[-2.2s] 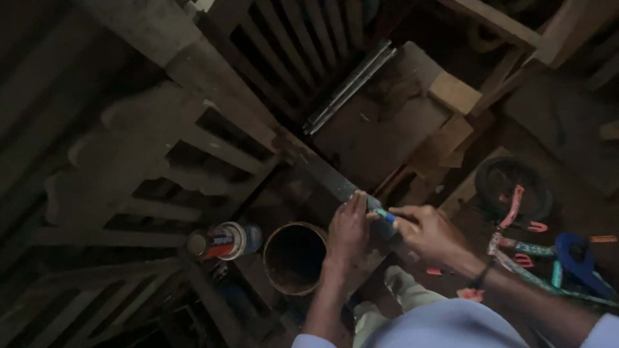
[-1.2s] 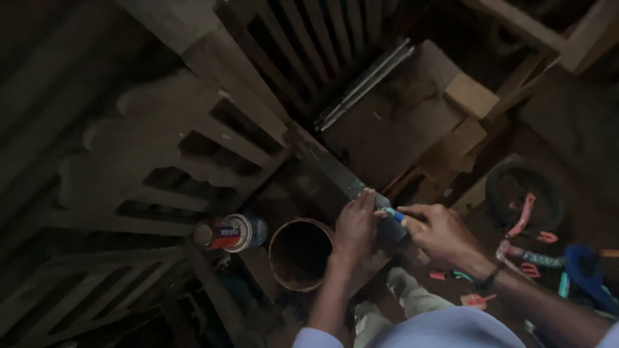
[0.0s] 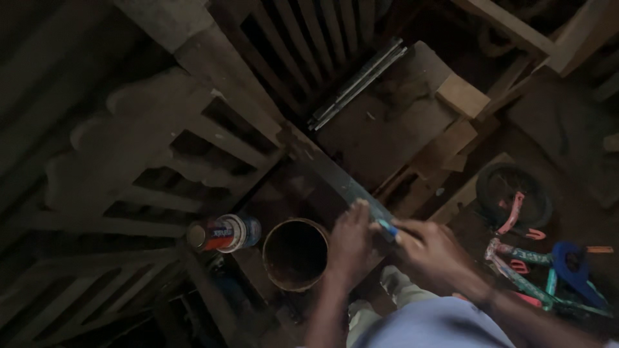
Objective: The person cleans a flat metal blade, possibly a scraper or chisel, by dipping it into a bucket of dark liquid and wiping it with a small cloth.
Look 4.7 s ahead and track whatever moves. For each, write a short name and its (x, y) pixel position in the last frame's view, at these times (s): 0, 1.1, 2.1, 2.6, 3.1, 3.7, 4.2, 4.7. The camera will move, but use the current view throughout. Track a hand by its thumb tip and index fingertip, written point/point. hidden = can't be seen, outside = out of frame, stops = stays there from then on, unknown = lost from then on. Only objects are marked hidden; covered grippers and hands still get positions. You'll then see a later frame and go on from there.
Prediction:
chisel with wooden handle and blue collar: (386, 226) (390, 224) (392, 212) (398, 219) (416, 228) (408, 215) (424, 229) (443, 263)
left hand: (375, 239)/(373, 215) (381, 241)/(371, 206) (379, 217)/(377, 203) (384, 229)/(387, 219) (393, 223)/(397, 220) (388, 217)/(389, 208) (400, 232)/(402, 217) (412, 248)/(404, 232)
right hand: (403, 240)/(401, 225) (407, 238)/(403, 227) (409, 227)/(407, 214) (414, 233)/(411, 222) (431, 241)/(426, 226) (427, 227)/(421, 215) (439, 244)/(435, 226) (451, 264)/(444, 247)

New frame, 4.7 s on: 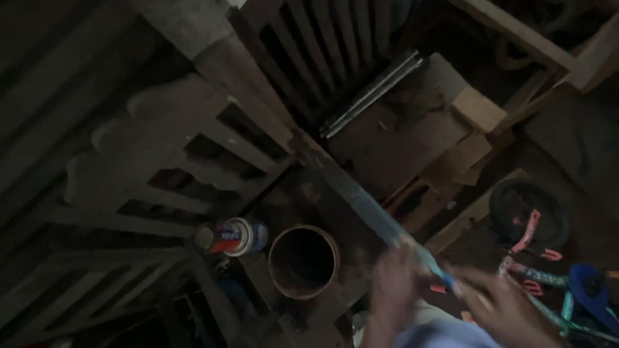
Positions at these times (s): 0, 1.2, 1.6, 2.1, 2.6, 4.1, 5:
chisel with wooden handle and blue collar: (440, 275) (409, 234) (448, 285) (433, 270) (411, 246) (409, 236) (442, 280)
left hand: (410, 257)/(403, 242) (383, 224)/(392, 230) (421, 273)/(412, 249) (407, 267)/(404, 240) (396, 249)/(392, 232) (391, 233)/(391, 219) (412, 271)/(409, 242)
right hand: (448, 275)/(442, 259) (427, 246)/(421, 233) (456, 289)/(448, 267) (448, 279)/(441, 262) (427, 259)/(421, 241) (422, 247)/(418, 235) (449, 286)/(444, 268)

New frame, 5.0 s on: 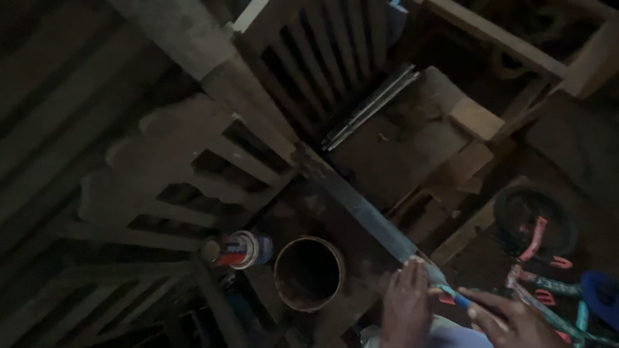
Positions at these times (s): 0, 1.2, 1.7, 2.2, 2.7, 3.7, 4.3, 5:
chisel with wooden handle and blue collar: (451, 293) (394, 251) (400, 270) (432, 268) (448, 272) (458, 271) (451, 271) (458, 285)
left hand: (420, 284)/(416, 255) (334, 212)/(321, 196) (330, 230)/(339, 226) (366, 222)/(373, 221) (383, 227)/(387, 225) (392, 236)/(397, 233) (405, 238)/(414, 226) (409, 243)/(412, 225)
right hand: (457, 298)/(453, 281) (420, 271)/(405, 246) (433, 286)/(412, 263) (464, 290)/(442, 266) (479, 290)/(455, 273) (482, 289)/(465, 278) (459, 279)/(444, 285) (464, 281)/(446, 301)

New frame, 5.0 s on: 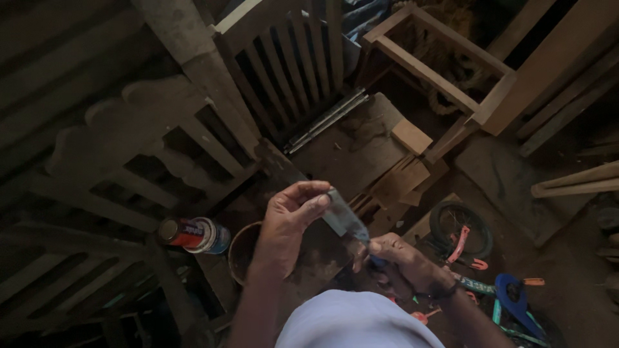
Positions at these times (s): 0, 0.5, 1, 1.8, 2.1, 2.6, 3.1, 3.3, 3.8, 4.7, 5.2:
chisel with wooden handle and blue collar: (366, 242) (352, 242) (323, 240) (313, 244) (306, 239) (289, 257) (284, 265) (281, 261) (335, 246) (367, 257) (350, 238)
left hand: (325, 200)/(329, 189) (324, 202)/(329, 192) (294, 202)/(294, 185) (277, 200)/(278, 189) (256, 223)/(259, 224) (276, 246)/(271, 248) (277, 266)/(272, 248) (280, 256)/(276, 251) (274, 240)/(279, 238) (358, 257)/(352, 233) (340, 239)/(337, 222)
right hand: (374, 244)/(362, 264) (360, 235)/(334, 263) (335, 231)/(311, 262) (319, 232)/(305, 256) (305, 237)/(298, 256) (293, 257)/(290, 269) (285, 258)/(279, 267) (288, 260)/(286, 274) (349, 268)/(337, 238) (381, 265)/(373, 256) (363, 247)/(356, 241)

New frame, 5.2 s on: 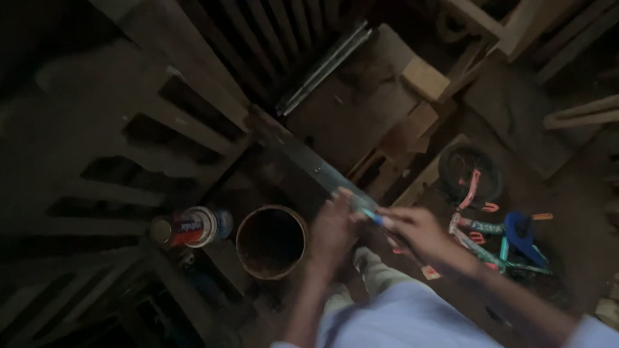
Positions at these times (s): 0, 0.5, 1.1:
chisel with wooden handle and blue collar: (372, 216) (352, 209) (362, 224)
left hand: (361, 217)/(354, 196) (345, 214)/(340, 197) (352, 224)/(341, 202)
right hand: (391, 226)/(380, 217) (372, 218)/(362, 209) (379, 231)/(370, 222)

